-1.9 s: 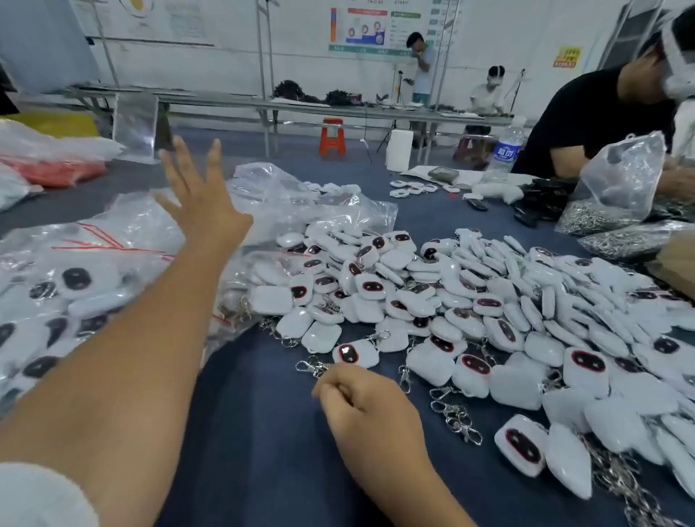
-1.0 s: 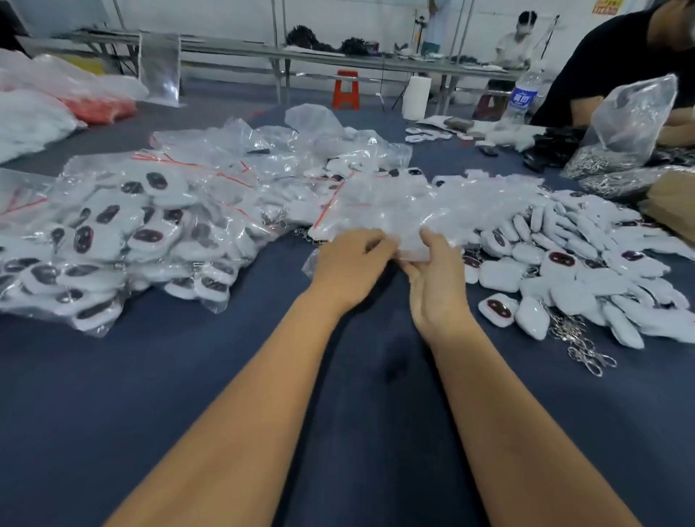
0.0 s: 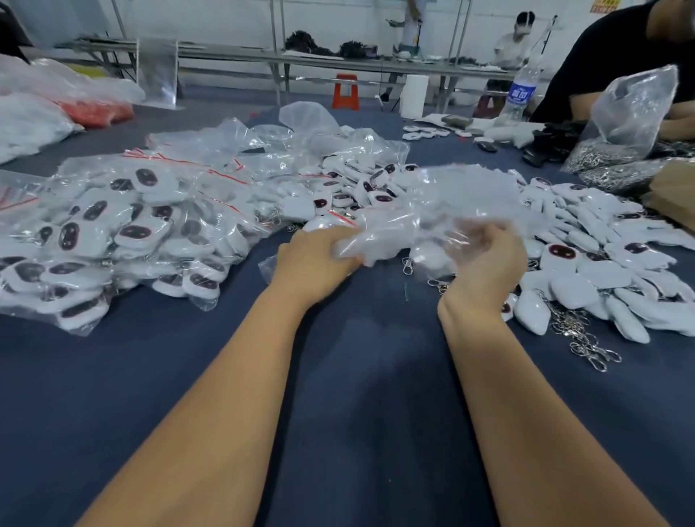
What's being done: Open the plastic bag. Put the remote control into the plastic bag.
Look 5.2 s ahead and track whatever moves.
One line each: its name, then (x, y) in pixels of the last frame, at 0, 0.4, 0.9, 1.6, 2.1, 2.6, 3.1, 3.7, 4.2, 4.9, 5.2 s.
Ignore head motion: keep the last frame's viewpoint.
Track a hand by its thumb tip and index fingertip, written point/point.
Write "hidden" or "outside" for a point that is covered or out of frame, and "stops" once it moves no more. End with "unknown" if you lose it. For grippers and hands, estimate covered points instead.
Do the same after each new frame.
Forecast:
clear zip bag with red seal: (467, 206) (406, 231) (371, 253) (332, 278) (353, 276) (349, 223) (379, 238) (371, 228) (316, 215) (305, 221) (318, 219)
crumpled clear plastic bag: (367, 234) (295, 136) (219, 178) (266, 188) stops
left hand: (362, 254)/(359, 225) (267, 165)/(271, 167) (307, 201)/(327, 165) (268, 208)/(277, 170) (320, 236)/(319, 211) (320, 191)/(329, 183) (375, 232)/(386, 231) (336, 233)/(361, 225) (299, 238)/(310, 222) (340, 249)/(357, 258) (349, 241)/(372, 244)
right hand: (474, 236)/(465, 227) (401, 240)/(404, 210) (317, 272)/(312, 285) (365, 252)/(362, 269) (405, 270)/(379, 267) (372, 235)/(365, 233) (387, 236)/(381, 241) (407, 246)/(393, 211) (365, 267)/(367, 245) (366, 236)/(372, 217) (370, 255)/(371, 228)

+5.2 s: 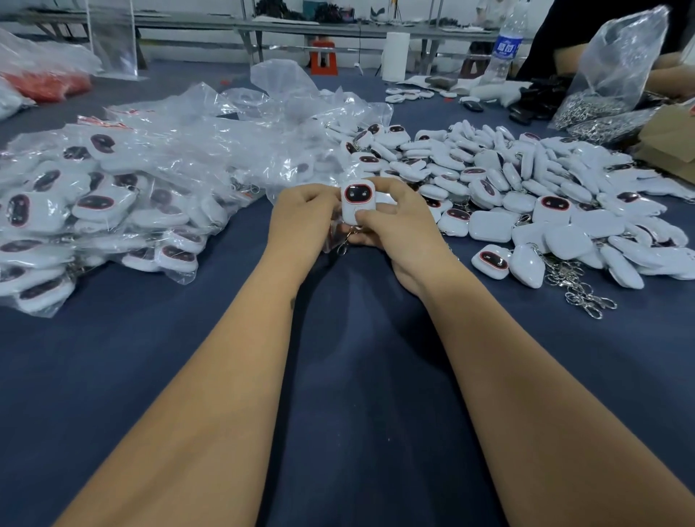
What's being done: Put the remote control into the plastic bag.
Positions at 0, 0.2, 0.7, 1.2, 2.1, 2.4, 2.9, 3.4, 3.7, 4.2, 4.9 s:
clear zip bag with red seal: (299, 179) (300, 177) (303, 176) (302, 175) (298, 176) (299, 177) (295, 174) (281, 186) (284, 184) (286, 220) (272, 214)
white keychain remote control: (358, 201) (362, 199) (363, 205) (357, 206) (351, 208) (353, 208) (353, 204) (392, 173) (362, 186) (340, 188) hidden
left hand: (334, 202)/(358, 203) (346, 206)/(368, 201) (355, 207)/(360, 216) (354, 206)/(357, 215) (343, 202)/(356, 201) (347, 203)/(357, 206) (350, 197)/(358, 197) (345, 220)/(337, 176) (327, 204)/(330, 176) (318, 177)/(327, 168) (341, 209)/(351, 189)
right hand: (356, 217)/(356, 187) (357, 221)/(355, 188) (358, 223)/(356, 188) (349, 221)/(350, 189) (358, 208)/(343, 199) (359, 207)/(343, 198) (357, 210)/(344, 196) (384, 180)/(398, 173) (355, 198)/(366, 187) (327, 195)/(350, 232) (388, 228)/(387, 189)

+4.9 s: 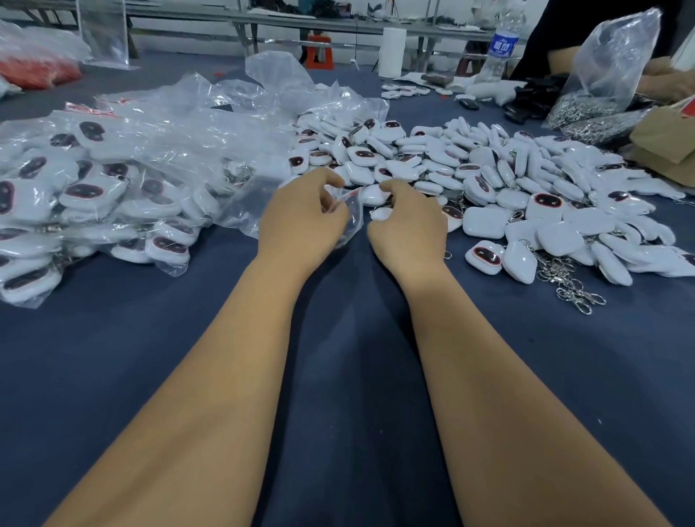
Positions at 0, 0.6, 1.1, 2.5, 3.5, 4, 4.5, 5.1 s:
clear zip bag with red seal: (266, 206) (264, 208) (249, 206) (259, 206) (258, 203) (255, 205) (255, 204) (263, 207)
white keychain remote control: (382, 214) (373, 184) (370, 180) (352, 195) (352, 194) (349, 193) (351, 192) (383, 170)
left hand: (336, 202)/(346, 183) (340, 200)/(355, 193) (305, 198)/(324, 168) (344, 191)/(344, 210) (348, 182)/(354, 193) (342, 184)/(353, 191) (341, 185)/(352, 194) (347, 193)/(353, 170)
right hand: (383, 223)/(382, 184) (377, 174)/(364, 169) (367, 179)/(367, 179) (354, 199)/(340, 184) (354, 196)/(340, 180) (346, 214)/(336, 180) (344, 211)/(338, 181) (367, 181)/(381, 168)

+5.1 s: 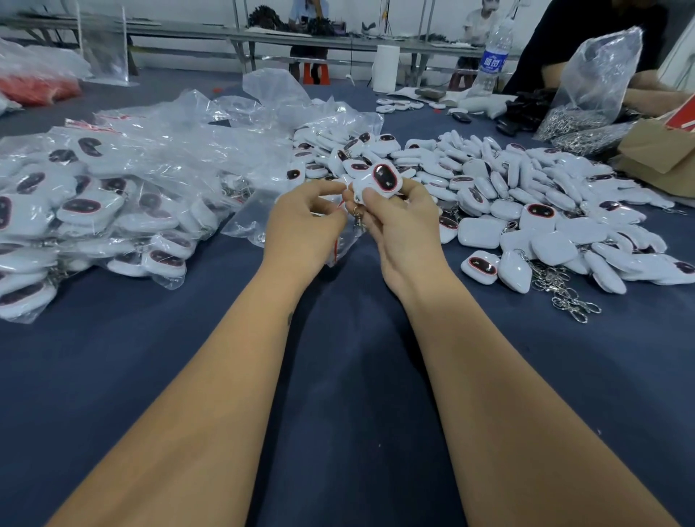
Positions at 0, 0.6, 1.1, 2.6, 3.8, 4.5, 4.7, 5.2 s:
clear zip bag with red seal: (261, 219) (243, 231) (234, 231) (254, 226) stops
white keychain remote control: (379, 183) (331, 197) hidden hidden hidden hidden hidden hidden
white keychain remote control: (445, 228) (445, 228) (445, 228) hidden (347, 203) (350, 208) stops
left hand: (343, 206)/(349, 183) (319, 189)/(325, 170) (304, 178)/(324, 159) (316, 218)/(349, 213) (350, 212)/(332, 238) (352, 218)/(343, 244) (351, 216)/(337, 239) (342, 208)/(350, 216)
right hand: (363, 194)/(377, 181) (334, 197)/(336, 209) (334, 225)/(313, 199) (386, 237)/(378, 210) (354, 214)/(346, 178) (358, 209)/(347, 181) (356, 209)/(348, 189) (357, 212)/(347, 198)

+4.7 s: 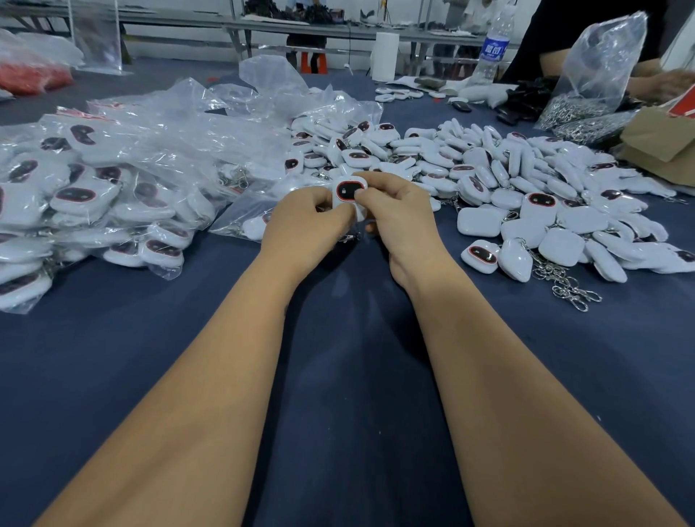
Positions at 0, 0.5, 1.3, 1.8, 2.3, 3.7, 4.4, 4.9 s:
white keychain remote control: (350, 196) (350, 200) (348, 201) (359, 187) (364, 179) hidden hidden hidden
left hand: (350, 205)/(336, 228) (341, 197)/(349, 205) (338, 195)/(351, 201) (335, 196)/(338, 167) (328, 190)/(331, 167) (308, 212)/(333, 203) (329, 197)/(327, 218) (327, 203)/(330, 216)
right hand: (355, 198)/(347, 178) (356, 201)/(346, 187) (354, 202)/(346, 185) (361, 196)/(362, 174) (358, 190)/(379, 175) (399, 222)/(408, 207) (352, 203)/(350, 184) (348, 214)/(344, 203)

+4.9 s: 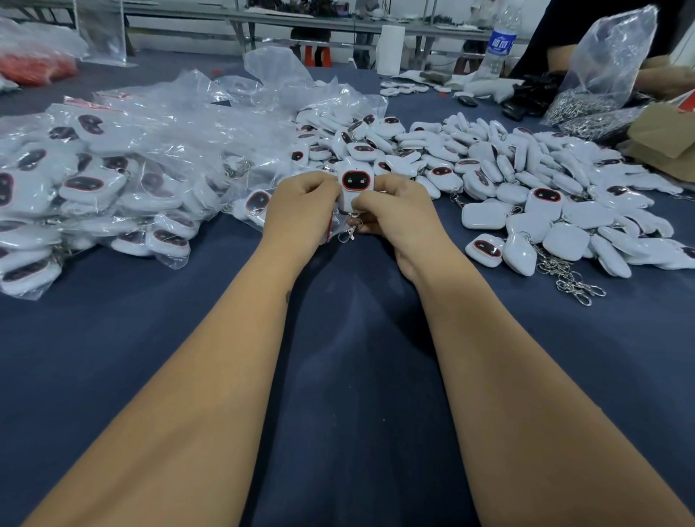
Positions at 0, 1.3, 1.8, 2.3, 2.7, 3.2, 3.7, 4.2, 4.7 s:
clear zip bag with red seal: (261, 201) (264, 197) (259, 196) (243, 199) (236, 201) (289, 205) (297, 206) (291, 203) (266, 203)
white keychain remote control: (355, 188) (352, 187) (385, 166) (344, 178) hidden hidden hidden hidden hidden
white keychain remote control: (485, 250) (485, 250) (485, 250) (485, 250) (485, 250) (442, 225) (398, 201) (395, 169) (369, 181)
left hand: (332, 194)/(336, 208) (347, 179)/(349, 178) (340, 181)/(339, 167) (326, 167)/(331, 142) (309, 148)/(322, 126) (364, 222)/(375, 200) (388, 247)/(377, 208) (377, 215)/(367, 207) (339, 192)/(352, 181)
right hand: (354, 206)/(349, 195) (354, 191)/(352, 195) (371, 183)/(377, 164) (332, 185)/(337, 188) (325, 195)/(308, 157) (442, 214)/(461, 196) (399, 193)/(397, 182) (424, 149)/(409, 154) (365, 204)/(371, 163)

